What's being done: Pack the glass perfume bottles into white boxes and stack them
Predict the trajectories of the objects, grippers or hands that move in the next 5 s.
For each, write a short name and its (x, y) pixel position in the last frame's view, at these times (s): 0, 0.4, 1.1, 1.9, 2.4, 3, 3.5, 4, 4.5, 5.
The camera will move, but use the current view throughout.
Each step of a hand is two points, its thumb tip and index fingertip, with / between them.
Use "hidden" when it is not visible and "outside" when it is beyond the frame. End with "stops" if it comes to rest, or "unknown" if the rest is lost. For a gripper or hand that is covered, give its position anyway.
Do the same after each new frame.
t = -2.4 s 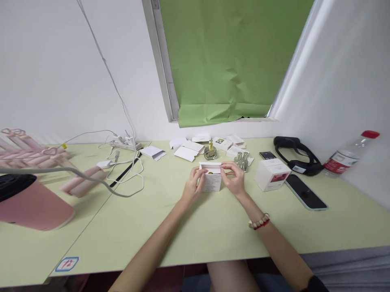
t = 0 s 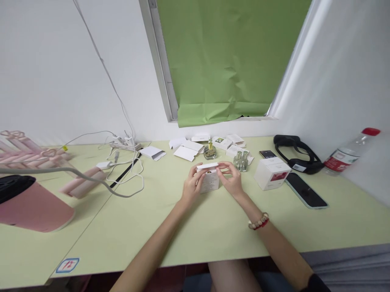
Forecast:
white perfume box with a yellow picture: (209, 178) (208, 179) (209, 178) (210, 180) (209, 180) (208, 178) (211, 184) (265, 198) (281, 187) (281, 185)
left hand: (203, 175)/(209, 171) (202, 176)/(207, 175) (212, 181)/(207, 174) (207, 178)/(208, 172) (207, 178)/(208, 172) (197, 174)/(202, 166) (195, 176)/(198, 180) (202, 181)/(204, 187) stops
right hand: (219, 170)/(218, 164) (217, 170)/(214, 169) (216, 170)/(210, 169) (214, 171)/(208, 171) (213, 171)/(209, 171) (205, 195)/(208, 165) (206, 201)/(213, 176) (254, 207)/(270, 190) (264, 192)/(293, 187) (265, 189)/(290, 187)

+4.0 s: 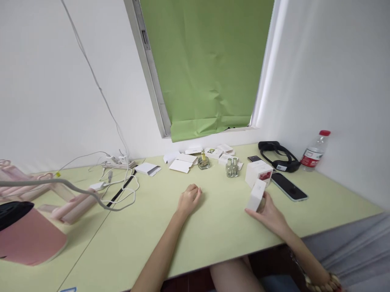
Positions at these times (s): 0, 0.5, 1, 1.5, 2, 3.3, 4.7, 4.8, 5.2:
white perfume box with a yellow picture: (257, 196) (268, 185) stops
white cardboard box insert: (182, 163) (182, 163) (182, 163) (182, 163) (182, 163) (182, 162) (201, 179) (201, 179) (198, 179)
left hand: (200, 189)/(202, 195) (203, 190)/(205, 196) (203, 190)/(204, 196) (204, 191)/(205, 198) (199, 189)/(201, 194) (197, 176)/(198, 177) (197, 183)/(198, 183) (193, 181)/(195, 181) (192, 177)/(193, 180)
right hand: (249, 207)/(261, 190) (255, 192)/(279, 185) (257, 190)/(277, 185) (256, 189)/(277, 185) (260, 196)/(279, 195) (210, 188)/(208, 187) (198, 185)/(207, 171) (200, 184)/(208, 170) (193, 194)/(205, 171)

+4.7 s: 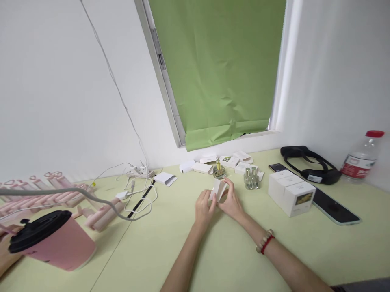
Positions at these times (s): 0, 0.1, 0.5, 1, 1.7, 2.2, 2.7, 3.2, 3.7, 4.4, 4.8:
left hand: (214, 195)/(215, 194) (209, 193)/(212, 193) (209, 189)/(209, 191) (210, 186)/(210, 196) (207, 185)/(207, 187) (210, 186)/(212, 192) (213, 187)/(214, 193) (212, 188)/(213, 195) (211, 188)/(212, 190) (211, 188)/(212, 190) (215, 192)/(216, 189)
right hand: (215, 197)/(224, 181) (217, 196)/(225, 180) (211, 206)/(222, 181) (211, 204)/(226, 178) (214, 199)/(225, 180) (213, 200)/(224, 181) (214, 200)/(221, 181) (214, 199)/(221, 181) (214, 198)/(221, 181) (213, 199)/(221, 181) (213, 202)/(223, 182)

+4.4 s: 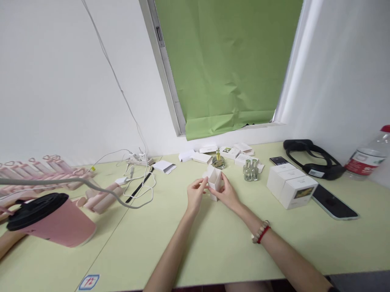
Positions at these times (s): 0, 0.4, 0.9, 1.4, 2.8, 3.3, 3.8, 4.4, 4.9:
white cardboard box insert: (214, 179) (217, 182) (221, 178) (236, 170) (242, 162) (239, 163) (236, 167) (209, 192) (210, 190)
white perfume box with a yellow picture and open flap: (244, 161) (244, 161) (244, 161) (244, 161) (245, 157) (243, 157) (233, 160) (206, 169) (202, 176)
bunch of clear glass perfume bottles: (250, 170) (250, 170) (250, 170) (250, 170) (263, 171) stops
left hand: (208, 178)/(209, 180) (212, 182)/(213, 179) (217, 186)/(217, 179) (210, 185)/(214, 179) (215, 189)/(220, 187) (215, 189)/(220, 188) (208, 186)/(213, 185) (185, 177)/(184, 173) (194, 176)/(194, 176)
right hand: (210, 189)/(219, 171) (209, 192)/(221, 173) (215, 186)/(226, 170) (228, 174)/(242, 166) (234, 166)/(250, 162) (232, 167)/(247, 163) (228, 171)/(240, 162) (206, 200)/(208, 178) (206, 203)/(206, 185)

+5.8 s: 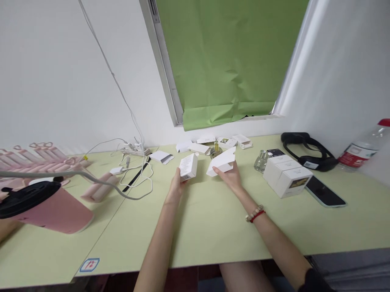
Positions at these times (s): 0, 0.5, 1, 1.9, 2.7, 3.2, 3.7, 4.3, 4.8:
white cardboard box insert: (222, 161) (227, 160) (227, 160) (232, 159) (222, 159) (213, 162) hidden hidden hidden
white perfume box with a yellow picture and open flap: (188, 166) (193, 165) (203, 165) (216, 168) (215, 168) (210, 169) (206, 173) (182, 176) (188, 178)
left hand: (179, 167)/(184, 168) (193, 171)/(193, 168) (206, 173)/(194, 161) (218, 180)/(217, 171) (217, 181)/(213, 170) (211, 176)/(203, 167) (197, 168)/(192, 160) (190, 170)/(191, 169) (196, 171)/(197, 174)
right hand: (214, 168)/(225, 160) (218, 165)/(232, 156) (234, 156)/(225, 158) (229, 158)/(231, 156) (213, 168)/(225, 158) (211, 172)/(219, 157) (216, 169)/(218, 157) (237, 161)/(243, 150) (247, 161)/(258, 147)

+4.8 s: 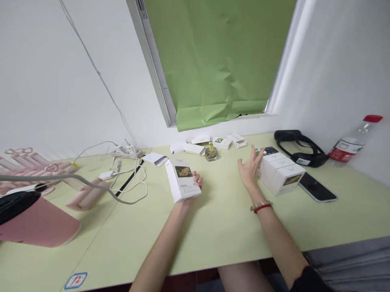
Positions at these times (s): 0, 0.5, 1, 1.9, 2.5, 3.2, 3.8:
white perfume box with a yellow picture and open flap: (183, 180) (184, 180) (185, 180) (192, 180) stops
bunch of clear glass perfume bottles: (258, 163) (258, 162) (258, 163) (257, 162) (252, 160) (248, 158) (242, 156)
left hand: (190, 173)/(192, 176) (189, 172)/(194, 176) (189, 172)/(195, 176) (196, 175)/(199, 178) stops
right hand: (242, 160)/(252, 146) (241, 161)/(248, 148) (243, 160)/(251, 145) (236, 161)/(243, 147) (240, 162)/(259, 149) (243, 162)/(260, 152) (239, 161)/(249, 152)

